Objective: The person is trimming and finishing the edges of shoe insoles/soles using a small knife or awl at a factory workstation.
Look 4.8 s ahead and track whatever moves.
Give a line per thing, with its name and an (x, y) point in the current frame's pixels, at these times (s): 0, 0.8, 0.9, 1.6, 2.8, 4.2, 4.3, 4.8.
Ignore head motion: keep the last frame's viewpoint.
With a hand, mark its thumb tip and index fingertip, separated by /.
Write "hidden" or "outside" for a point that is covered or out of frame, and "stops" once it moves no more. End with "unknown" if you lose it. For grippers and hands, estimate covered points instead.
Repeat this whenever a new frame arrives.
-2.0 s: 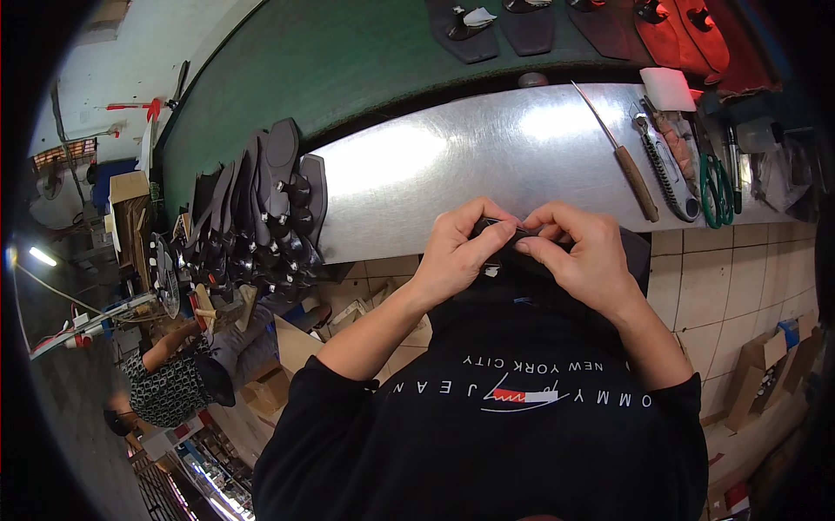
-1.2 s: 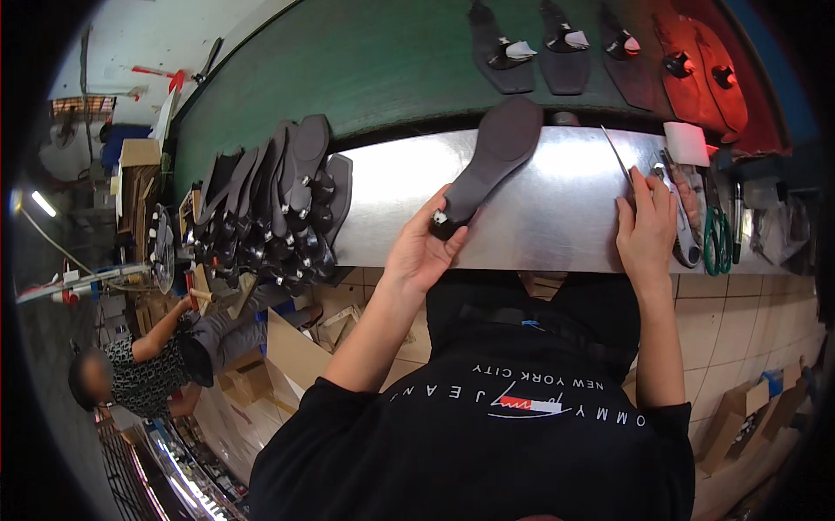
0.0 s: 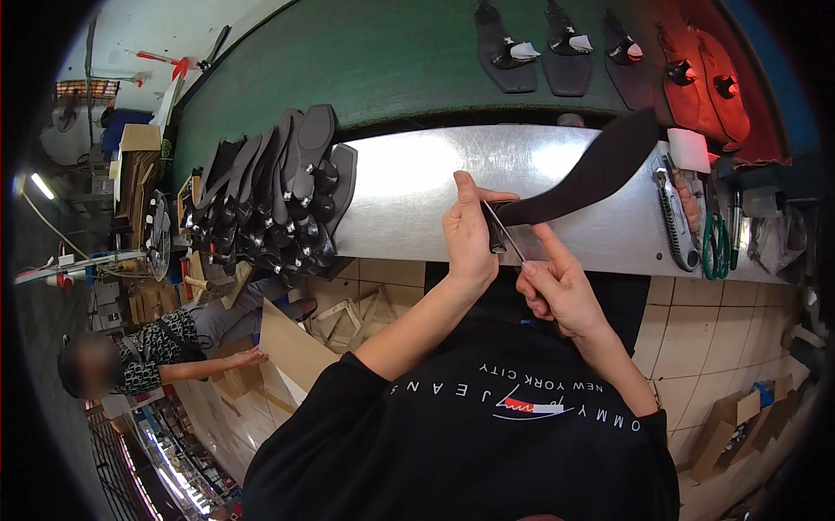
black shoe sole with heel: (581, 182) (589, 218) (590, 215) (479, 126) (552, 173) hidden hidden hidden
black shoe sole with heel: (505, 55) (505, 55) (505, 55) (505, 55) (505, 55) (485, 56) (484, 56) (532, 93)
wooden-handled awl: (526, 263) (524, 263) (520, 268) (532, 241) (520, 246) (629, 183) (629, 182) (640, 194)
left hand: (458, 177)/(510, 201) (416, 183)/(504, 214) (421, 175)/(501, 209) (485, 170)/(498, 195) (512, 220)/(524, 208) (498, 62)/(479, 44) (498, 57)/(483, 47) (520, 76)/(514, 56)
right hand: (526, 266)/(529, 220) (536, 269)/(529, 260) (528, 280)/(521, 273) (536, 248)/(541, 250) (518, 245)/(518, 219) (633, 203)/(636, 170) (630, 205)/(636, 166) (653, 209)/(656, 184)

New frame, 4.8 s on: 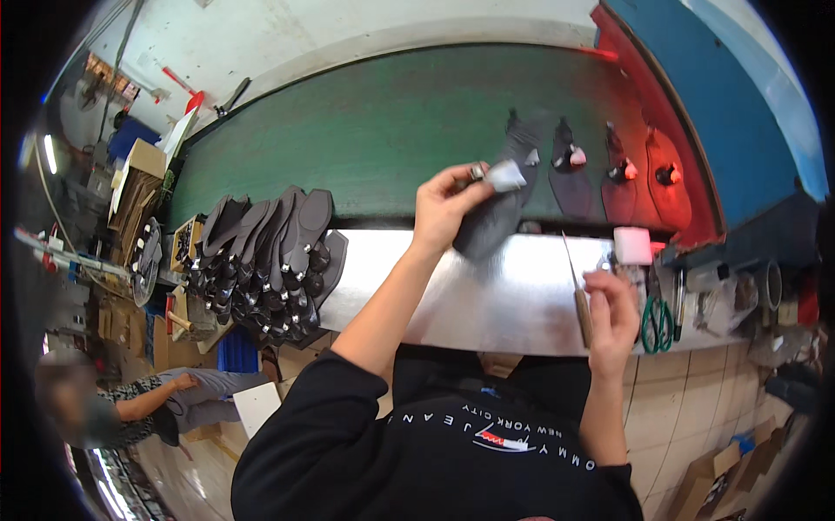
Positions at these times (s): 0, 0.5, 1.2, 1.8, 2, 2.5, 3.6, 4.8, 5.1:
black shoe sole with heel: (492, 208) (540, 321) (514, 336) (518, 341) (522, 341) (525, 338) (509, 328) (513, 333) (505, 334)
left hand: (486, 190)/(484, 171) (480, 326)/(488, 304) (478, 331)/(487, 304) (474, 345)/(492, 318) (471, 344)/(494, 322) (475, 337)/(505, 314) (484, 335)/(505, 301) (481, 326)/(502, 301) (472, 309)/(497, 290)
right hand: (587, 299)/(591, 278) (537, 343)/(565, 322) (519, 359)/(527, 323) (516, 363)/(521, 328) (515, 362)/(520, 329) (515, 354)/(520, 324) (513, 345)/(513, 338) (507, 352)/(510, 342) (504, 356)/(505, 344)

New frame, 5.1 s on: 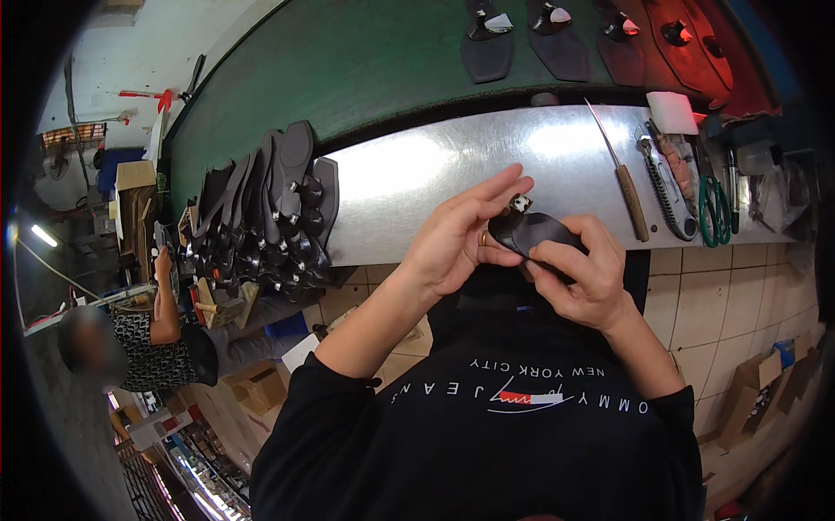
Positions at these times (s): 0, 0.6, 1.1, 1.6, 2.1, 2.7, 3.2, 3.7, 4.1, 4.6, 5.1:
black shoe sole with heel: (539, 236) (533, 252) (527, 265) (525, 274) (523, 261) (502, 158) (545, 172) (544, 175) (549, 183) (542, 195) (493, 115)
wooden-handled awl: (620, 168) (620, 168) (620, 168) (620, 168) (620, 168) (546, 261) (528, 235) (534, 242) (547, 236) (521, 238) (527, 232)
left hand: (493, 207)/(521, 179) (499, 223)/(524, 220) (507, 241)/(524, 240) (510, 251)/(516, 252) (463, 242)/(472, 233) (445, 184)/(466, 183) (483, 185)/(498, 197) (462, 176)/(501, 190) (447, 175)/(504, 198) (401, 182)/(493, 197) (433, 159)/(481, 180)
right hand: (544, 262)/(541, 248) (539, 251)/(554, 243) (534, 258)/(548, 254) (529, 266)/(539, 257) (549, 232)/(549, 229) (547, 237)/(536, 199) (532, 240)/(526, 206) (537, 242)/(525, 210) (545, 221)/(527, 214) (529, 239)/(526, 233) (532, 237)/(533, 237)

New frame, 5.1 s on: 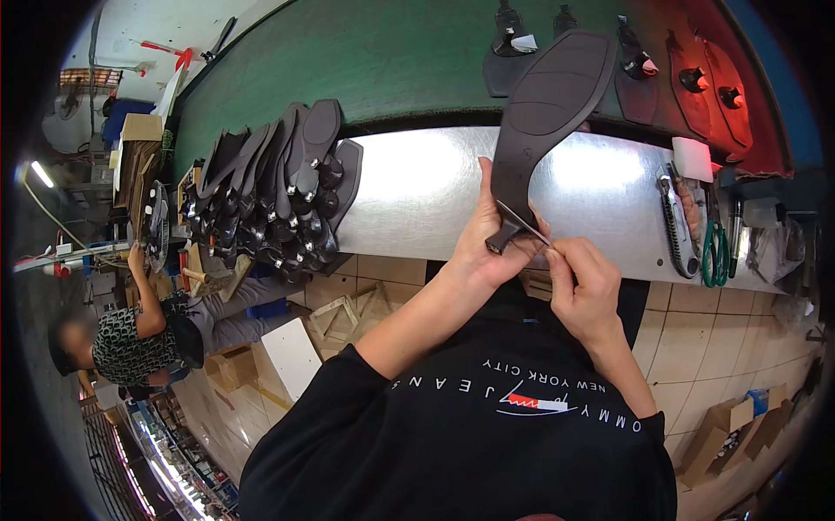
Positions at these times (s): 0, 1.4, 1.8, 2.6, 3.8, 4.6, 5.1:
black shoe sole with heel: (538, 130) (586, 183) (343, 111) hidden hidden hidden hidden
black shoe sole with heel: (505, 55) (505, 55) (505, 55) (505, 55) (495, 71) (594, 202) (596, 248)
wooden-handled awl: (553, 247) (565, 239) (625, 194) (624, 202) (642, 204) stops
left hand: (471, 161)/(515, 191) (538, 216)/(552, 221) (326, 142)/(325, 127) (193, 173)/(188, 164) (504, 83)/(492, 66) (534, 186)/(539, 153) (523, 235)/(536, 206)
right hand: (554, 253)/(556, 253) (544, 240)/(548, 213) (623, 210)/(615, 183) (630, 206)/(627, 189) unknown

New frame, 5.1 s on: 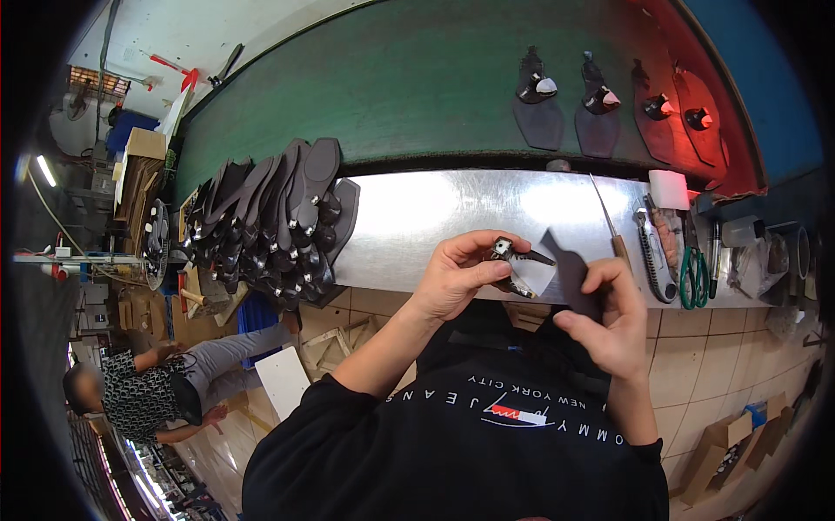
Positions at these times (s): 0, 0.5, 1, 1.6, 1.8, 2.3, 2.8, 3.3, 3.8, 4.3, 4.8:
black shoe sole with heel: (571, 279) (548, 289) (549, 294) (553, 300) (555, 301) (557, 296) (542, 285) (542, 294) (545, 294) (543, 295) (539, 302)
left hand: (502, 270)/(514, 243) (503, 283)/(510, 252) (503, 288)/(512, 256) (500, 297)/(520, 271) (498, 299)/(523, 274) (501, 294)/(533, 269) (507, 287)/(535, 255) (513, 292)/(537, 262) (515, 286)/(538, 256) (512, 271)/(533, 255) (513, 275)/(528, 278)
right hand: (562, 316)/(592, 286) (553, 317)/(561, 275) (552, 319)/(558, 275) (545, 320)/(553, 280) (543, 321)/(554, 283) (544, 314)/(551, 278) (543, 310)/(542, 297) (536, 326)/(540, 305) (538, 317)/(544, 302) (535, 320)/(539, 303) (538, 305)/(552, 301)

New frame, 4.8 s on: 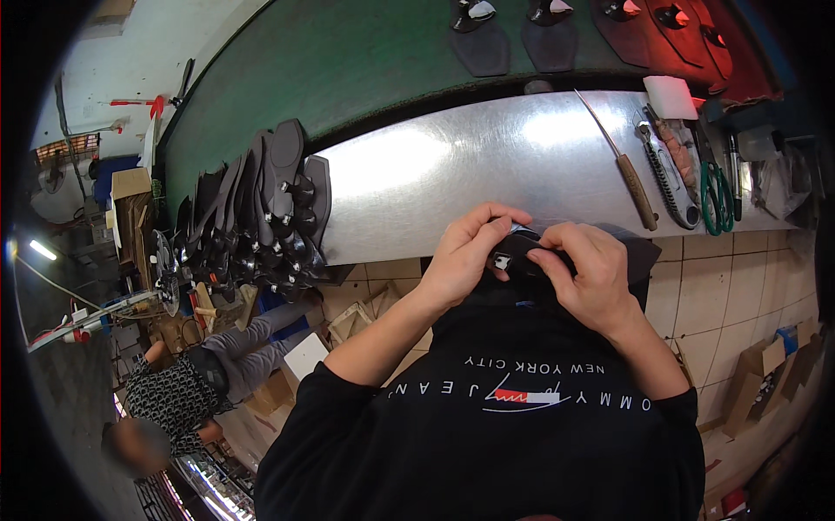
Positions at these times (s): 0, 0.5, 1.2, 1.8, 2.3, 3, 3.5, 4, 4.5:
black shoe sole with heel: (535, 251) (530, 265) (499, 271) (457, 134) (485, 100) (505, 119) (561, 134) (556, 152) (577, 179)
wooden-handled awl: (618, 158) (618, 158) (618, 158) (603, 138) (518, 235) (515, 222) (501, 224) (544, 226) (513, 248)
left hand: (506, 221)/(524, 222) (512, 246)/(522, 244) (457, 228)/(464, 224) (393, 177)/(407, 166) (432, 150)/(457, 154) (452, 158)/(476, 168) (438, 151)/(477, 156) (409, 158)/(494, 174) (401, 156)/(495, 179)
right hand: (539, 252)/(554, 246) (534, 263)/(549, 255) (488, 241)/(494, 234) (591, 150)/(593, 126) (518, 231)/(507, 171) (513, 224)/(502, 184) (513, 239)/(516, 187) (546, 224)/(528, 218) (516, 259)/(507, 255)

